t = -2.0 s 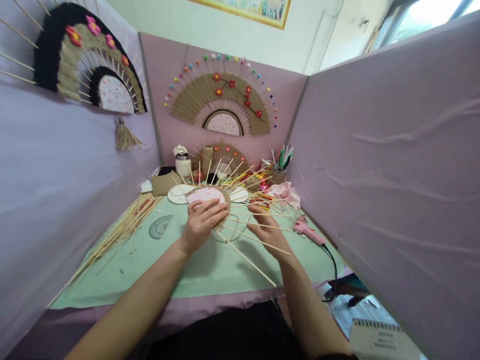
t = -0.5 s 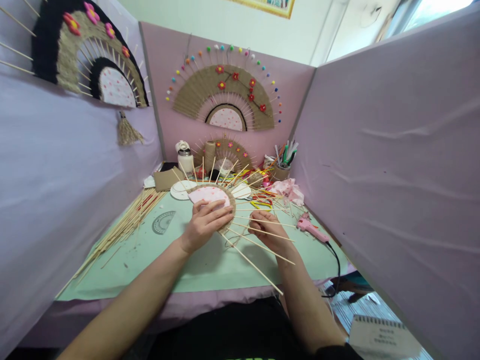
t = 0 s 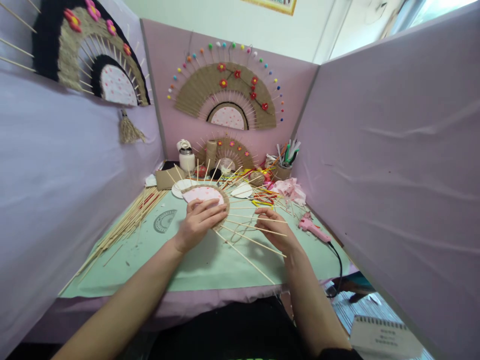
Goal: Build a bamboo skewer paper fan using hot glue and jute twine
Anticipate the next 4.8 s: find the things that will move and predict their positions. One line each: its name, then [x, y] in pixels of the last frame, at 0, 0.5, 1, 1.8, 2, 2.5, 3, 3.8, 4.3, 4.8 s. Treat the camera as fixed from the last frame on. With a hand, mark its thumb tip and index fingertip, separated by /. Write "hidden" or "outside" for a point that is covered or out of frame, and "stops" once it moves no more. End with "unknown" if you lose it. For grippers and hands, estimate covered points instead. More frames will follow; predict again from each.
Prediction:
jute twine strand: [248, 226] [255, 226] [255, 223] [242, 224] [242, 225] [250, 227] [236, 217] stops
right hand: [257, 218]/[256, 213] [280, 218]/[285, 213] [279, 210]/[282, 210] [239, 212]/[240, 214] [245, 209]/[245, 212] [268, 215]/[268, 214] [241, 220]/[241, 220] [241, 220]/[241, 222] [243, 220]/[243, 223] [244, 228]/[250, 217]

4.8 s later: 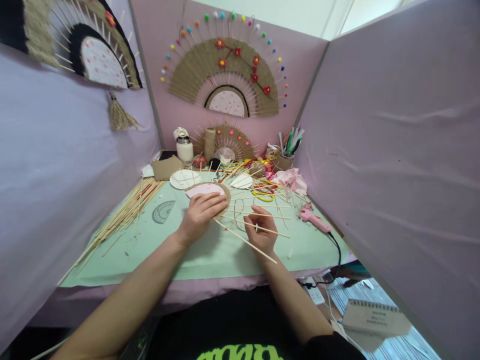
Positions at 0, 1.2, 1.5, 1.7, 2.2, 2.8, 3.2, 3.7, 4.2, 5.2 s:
right hand: [244, 219]/[250, 208] [243, 220]/[243, 214] [243, 220]/[243, 214] [243, 220]/[243, 214] [243, 221]/[244, 219] [244, 222]/[245, 222] stops

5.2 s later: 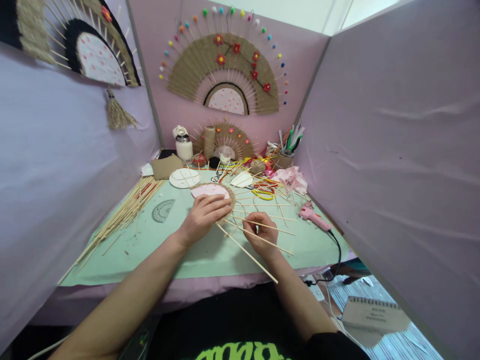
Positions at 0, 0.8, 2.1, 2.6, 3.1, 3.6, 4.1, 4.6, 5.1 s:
jute twine strand: [235, 213] [234, 212] [247, 221] stops
pink hot glue gun: [310, 214] [310, 214] [309, 213] [346, 208] [290, 224] [277, 230] [288, 226] stops
left hand: [220, 213]/[233, 208] [218, 210]/[229, 205] [219, 212]/[230, 205] [221, 214]/[234, 208] [225, 217]/[236, 212] stops
right hand: [244, 222]/[246, 222] [244, 226]/[253, 215] [306, 216]/[314, 211] [351, 215]/[324, 213] [296, 230]/[305, 257] [284, 233]/[295, 259] [296, 232]/[306, 258] [294, 230]/[304, 256] [294, 230]/[301, 254]

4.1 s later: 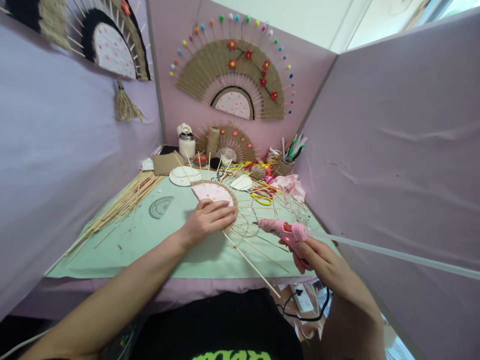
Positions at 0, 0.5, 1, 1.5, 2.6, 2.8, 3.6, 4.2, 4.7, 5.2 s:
pink hot glue gun: [289, 232] [287, 231] [287, 231] [287, 232] [287, 232] [287, 232] [287, 231] [287, 231] [315, 228] [309, 225]
right hand: [295, 239]/[302, 265] [293, 237]/[301, 264] [293, 237]/[298, 261] [292, 237]/[294, 261] [291, 237]/[287, 254] [292, 238]/[286, 254] [292, 237]/[289, 258] [292, 237]/[287, 255] [320, 235]/[311, 253] [313, 230]/[312, 226]

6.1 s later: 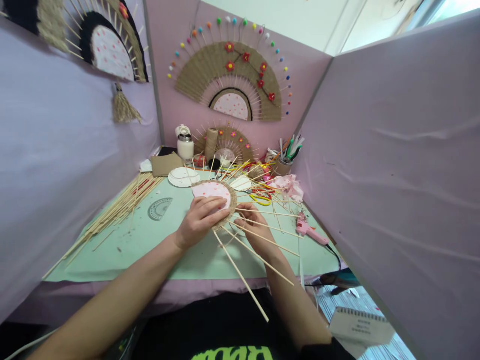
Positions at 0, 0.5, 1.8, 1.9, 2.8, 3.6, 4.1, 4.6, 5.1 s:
unfinished bamboo skewer fan with pink base: [222, 194] [222, 193] [221, 194] [222, 193] [217, 190] [214, 186] [212, 176] [221, 170] [216, 168]
jute twine strand: [241, 222] [242, 225] [242, 228] [242, 228] hidden [243, 226] [236, 218] [233, 206] [229, 202]
pink hot glue gun: [305, 229] [305, 229] [305, 229] [305, 229] [305, 229] [304, 227] [317, 217] [298, 187] [273, 183]
left hand: [220, 217]/[230, 211] [219, 217]/[231, 212] [220, 217]/[231, 212] [219, 217]/[231, 211] [216, 213]/[225, 206] [214, 210]/[221, 201] [208, 196]/[213, 185] [217, 181]/[213, 169] [214, 179]/[207, 167]
right hand: [236, 220]/[239, 208] [243, 222]/[247, 213] [253, 216]/[253, 217] [253, 215]/[253, 218] unknown

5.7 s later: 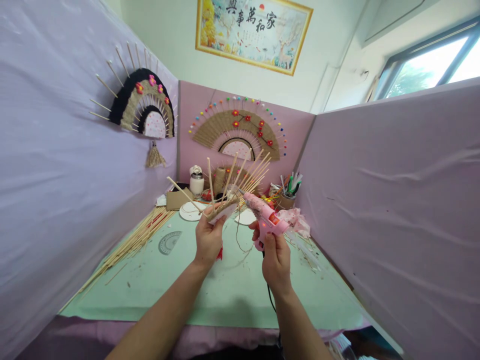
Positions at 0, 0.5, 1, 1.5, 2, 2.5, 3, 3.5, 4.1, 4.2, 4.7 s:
unfinished bamboo skewer fan with pink base: [226, 205] [226, 206] [226, 206] [227, 206] [227, 206] [227, 206] [228, 206] [229, 206] [220, 214] [221, 217] [228, 227]
jute twine strand: [237, 237] [236, 238] [237, 238] [237, 238] [236, 238] [237, 238] [237, 238] [237, 238] [229, 250] [226, 252] [245, 257]
pink hot glue gun: [269, 219] [269, 220] [269, 219] [269, 219] [270, 219] [270, 219] [271, 220] [271, 220] [313, 261] [311, 264] [310, 267]
right hand: [268, 230]/[253, 227] [268, 232]/[254, 230] [268, 231]/[255, 231] [268, 232]/[256, 232] [268, 232]/[257, 232] [269, 232]/[257, 233] [269, 232]/[258, 234] [269, 232]/[258, 233] [313, 266]/[314, 262] [313, 269]/[315, 268] [238, 256]/[237, 238]

